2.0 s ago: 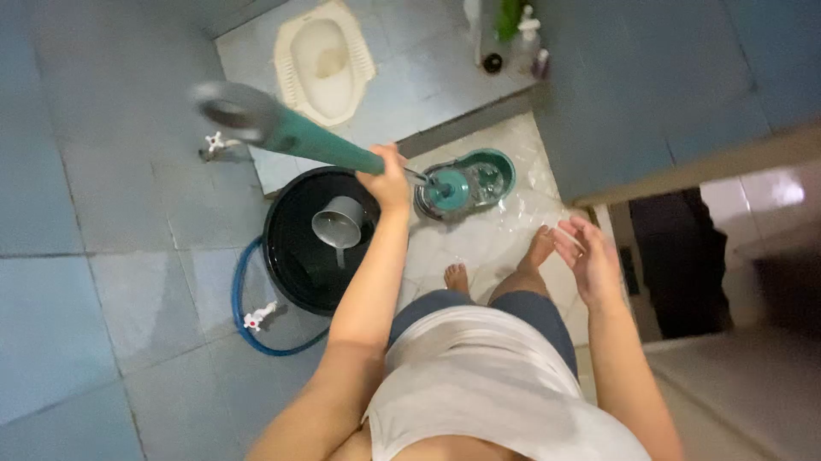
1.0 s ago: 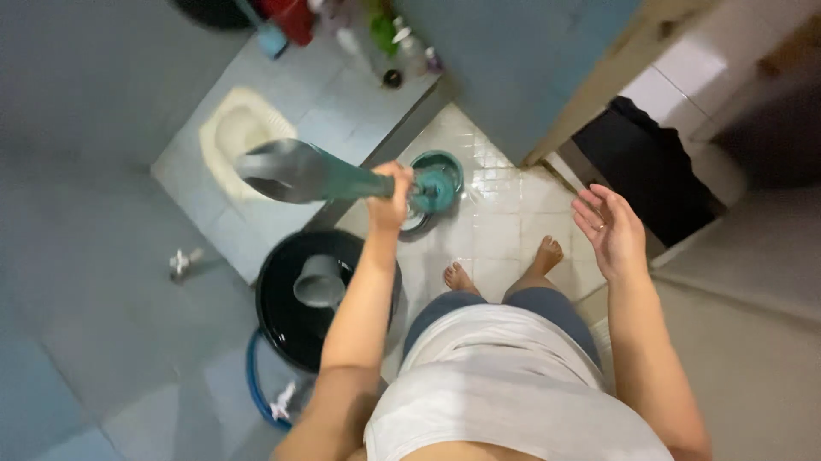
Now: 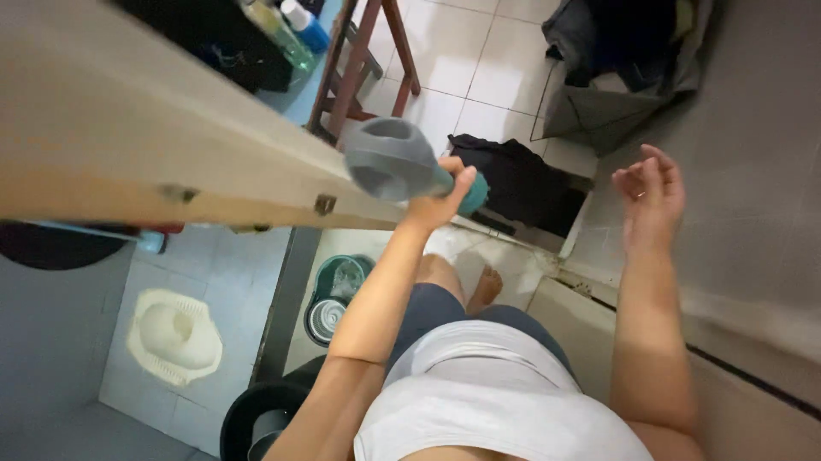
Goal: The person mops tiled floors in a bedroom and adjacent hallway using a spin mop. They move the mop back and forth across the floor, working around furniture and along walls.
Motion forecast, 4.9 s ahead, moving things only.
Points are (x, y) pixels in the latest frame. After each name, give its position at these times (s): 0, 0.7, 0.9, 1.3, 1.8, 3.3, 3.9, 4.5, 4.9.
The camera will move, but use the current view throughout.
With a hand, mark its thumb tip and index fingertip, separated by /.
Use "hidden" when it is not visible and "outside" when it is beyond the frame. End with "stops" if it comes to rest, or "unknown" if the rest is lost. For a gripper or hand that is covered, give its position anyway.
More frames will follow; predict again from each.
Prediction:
teal spin mop with grey grip: (434, 179) outside outside (531, 21) outside (489, 90) (494, 110) (508, 101) (502, 84)
left hand: (471, 167)/(456, 189) (533, 20)/outside (536, 14)/outside (534, 45)/(537, 11) (513, 9)/outside (492, 90)/(504, 59) (494, 99)/(516, 76) (501, 106)/(518, 81) (504, 78)/(534, 63)
right hand: (650, 164)/(645, 153) outside outside (512, 28)/(522, 19) outside (480, 117)/(472, 124) (472, 132)/(470, 144) (489, 115)/(486, 127) (490, 109)/(490, 115)

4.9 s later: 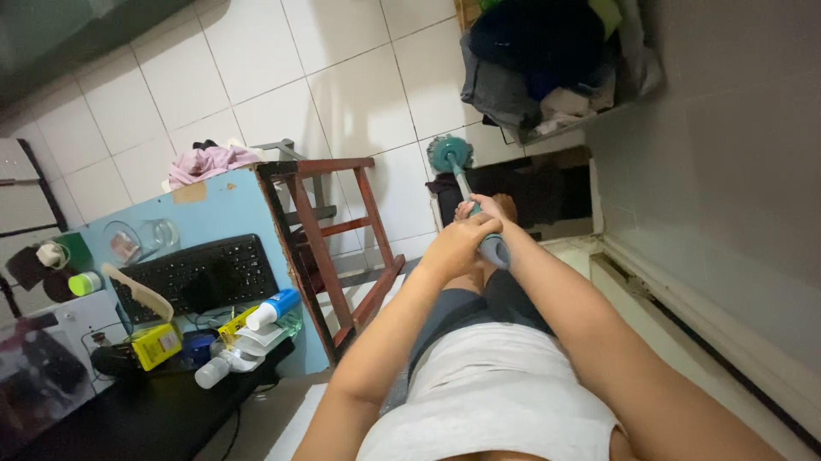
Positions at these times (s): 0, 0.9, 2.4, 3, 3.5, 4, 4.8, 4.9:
teal spin mop with grey grip: (471, 202) (544, 197) (510, 225) (472, 195) (448, 206) (409, 225) (433, 196) (420, 199)
left hand: (483, 254)/(503, 227) (557, 244)/(549, 217) (529, 268)/(520, 259) (489, 223)/(484, 222) (457, 238)/(455, 234) (442, 243)/(438, 236) (458, 223)/(453, 217) (447, 224)/(444, 212)
right hand: (465, 193)/(470, 203) (536, 188)/(532, 192) (499, 215)/(501, 226) (460, 185)/(468, 194) (440, 207)/(444, 208) (403, 224)/(407, 229) (412, 211)/(430, 193) (408, 212)/(418, 202)

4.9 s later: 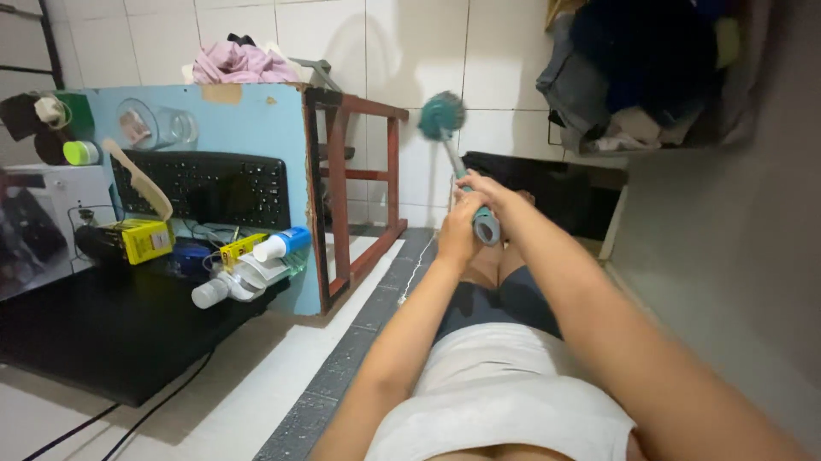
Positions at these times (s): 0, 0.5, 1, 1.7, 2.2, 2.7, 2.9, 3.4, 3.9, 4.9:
teal spin mop with grey grip: (463, 177) (443, 182) (397, 174) (357, 66) outside outside outside outside outside hidden
left hand: (489, 215)/(491, 202) (457, 221)/(452, 213) (406, 189)/(402, 180) (361, 77)/(350, 61) outside outside outside outside outside unknown
right hand: (442, 185)/(453, 177) (433, 185)/(436, 196) (572, 144)/(562, 136) outside outside outside outside unknown

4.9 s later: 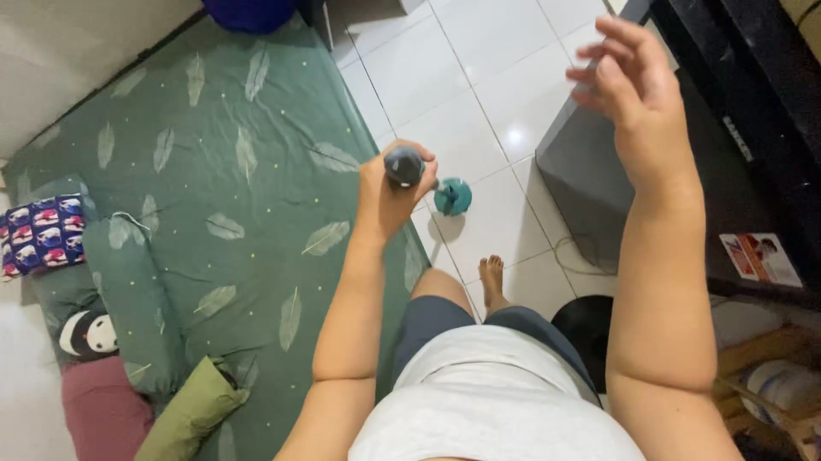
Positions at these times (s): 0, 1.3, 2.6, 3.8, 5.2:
teal spin mop with grey grip: (422, 179) outside outside outside hidden
left hand: (433, 169)/(428, 168) outside outside outside unknown
right hand: (604, 65)/(600, 30) outside outside outside unknown

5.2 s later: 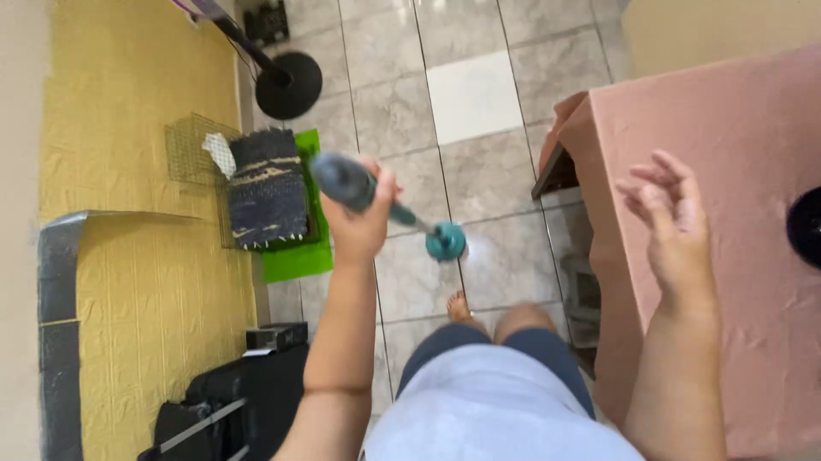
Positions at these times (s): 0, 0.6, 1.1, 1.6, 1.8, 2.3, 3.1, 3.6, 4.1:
teal spin mop with grey grip: (395, 211) outside outside outside outside outside outside outside outside
left hand: (393, 171)/(382, 179) outside outside outside outside outside outside outside outside
right hand: (652, 188)/(655, 158) (726, 18)/(729, 10) outside outside outside outside outside outside outside

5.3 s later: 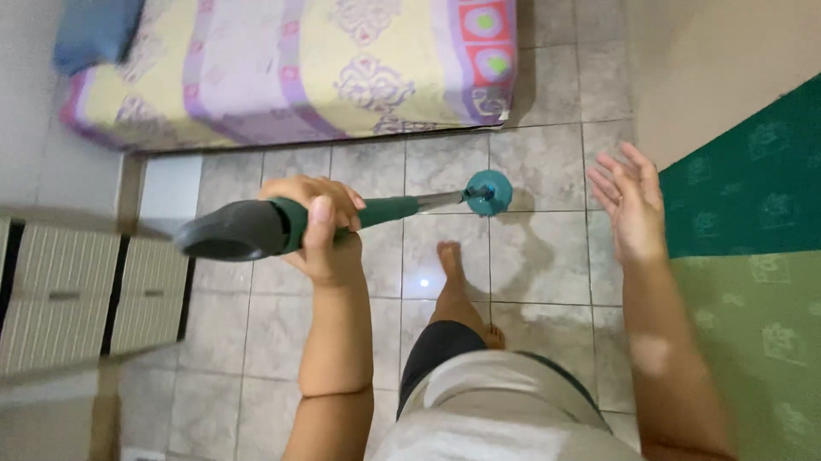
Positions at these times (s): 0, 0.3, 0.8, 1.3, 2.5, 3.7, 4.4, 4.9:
teal spin mop with grey grip: (375, 211) (389, 31) outside outside (506, 37) outside outside outside
left hand: (324, 197)/(317, 206) (348, 22)/(340, 36) outside outside (508, 69)/(500, 62) outside outside outside
right hand: (621, 165)/(629, 143) (615, 79)/(631, 60) (686, 12)/(688, 7) outside outside outside outside outside

